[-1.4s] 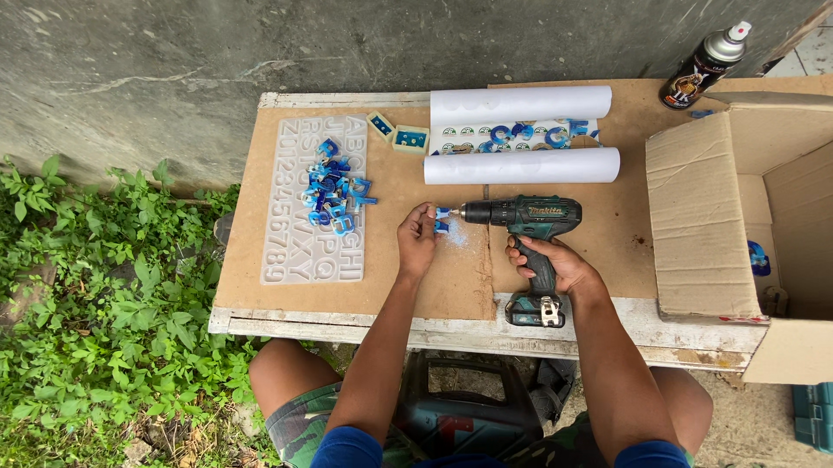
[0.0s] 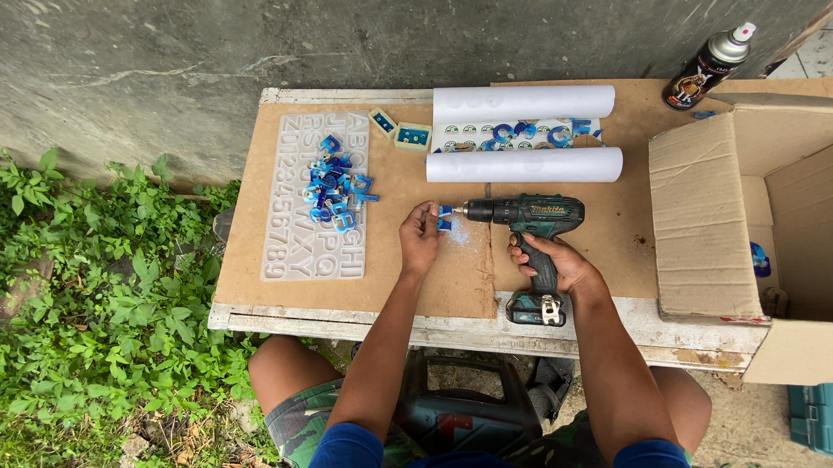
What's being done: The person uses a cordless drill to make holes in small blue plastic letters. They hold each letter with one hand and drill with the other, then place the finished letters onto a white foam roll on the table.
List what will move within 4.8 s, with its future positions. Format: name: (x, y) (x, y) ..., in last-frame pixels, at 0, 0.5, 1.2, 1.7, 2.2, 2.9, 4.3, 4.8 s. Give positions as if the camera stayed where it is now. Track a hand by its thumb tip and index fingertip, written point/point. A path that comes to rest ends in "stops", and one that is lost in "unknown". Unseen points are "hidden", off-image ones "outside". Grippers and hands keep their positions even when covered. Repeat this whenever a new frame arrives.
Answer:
blue plastic letter: (445, 218) (444, 218) (444, 218) (435, 215) (431, 212) (425, 209) (298, 202) (298, 202)
left hand: (435, 208)/(438, 203) (435, 209)/(440, 203) (434, 208)/(439, 203) (424, 207)/(428, 192) (422, 198)/(431, 204) (439, 206)/(432, 199) (449, 203)/(452, 215) (454, 198)/(455, 215)

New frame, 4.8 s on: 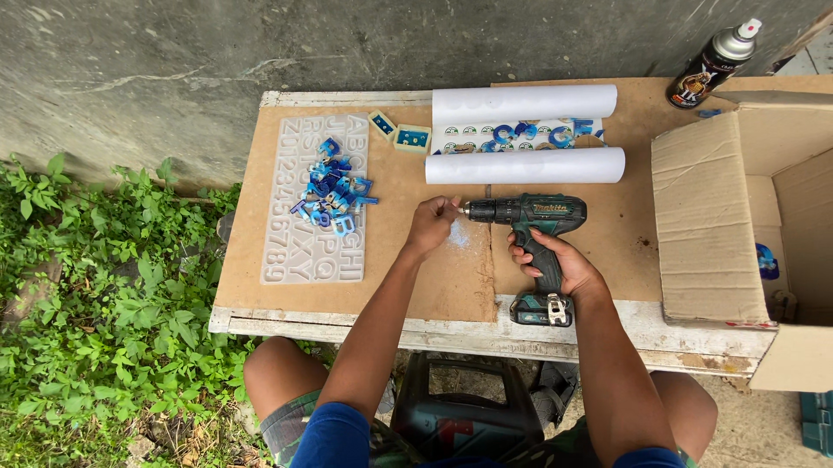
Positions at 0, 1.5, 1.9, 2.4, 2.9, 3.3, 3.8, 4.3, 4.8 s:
blue plastic letter F: (492, 146) (492, 146) (492, 146) (492, 146) (496, 149) (479, 139) (471, 150) (441, 200) (445, 212)
left hand: (455, 201)/(456, 218) (464, 173)/(461, 164) (484, 158)/(492, 143) (500, 162)/(478, 138) (488, 160)/(491, 140) (489, 143)/(491, 122) (471, 162)/(467, 140) (435, 194)/(437, 190) (439, 203)/(443, 200)
right hand: (532, 230)/(511, 240) (526, 234)/(510, 239) (522, 244)/(508, 242) (518, 250)/(503, 244) (516, 251)/(500, 244) (516, 248)/(504, 245) (523, 241)/(509, 242) (543, 223)/(516, 235) (529, 240)/(509, 237)

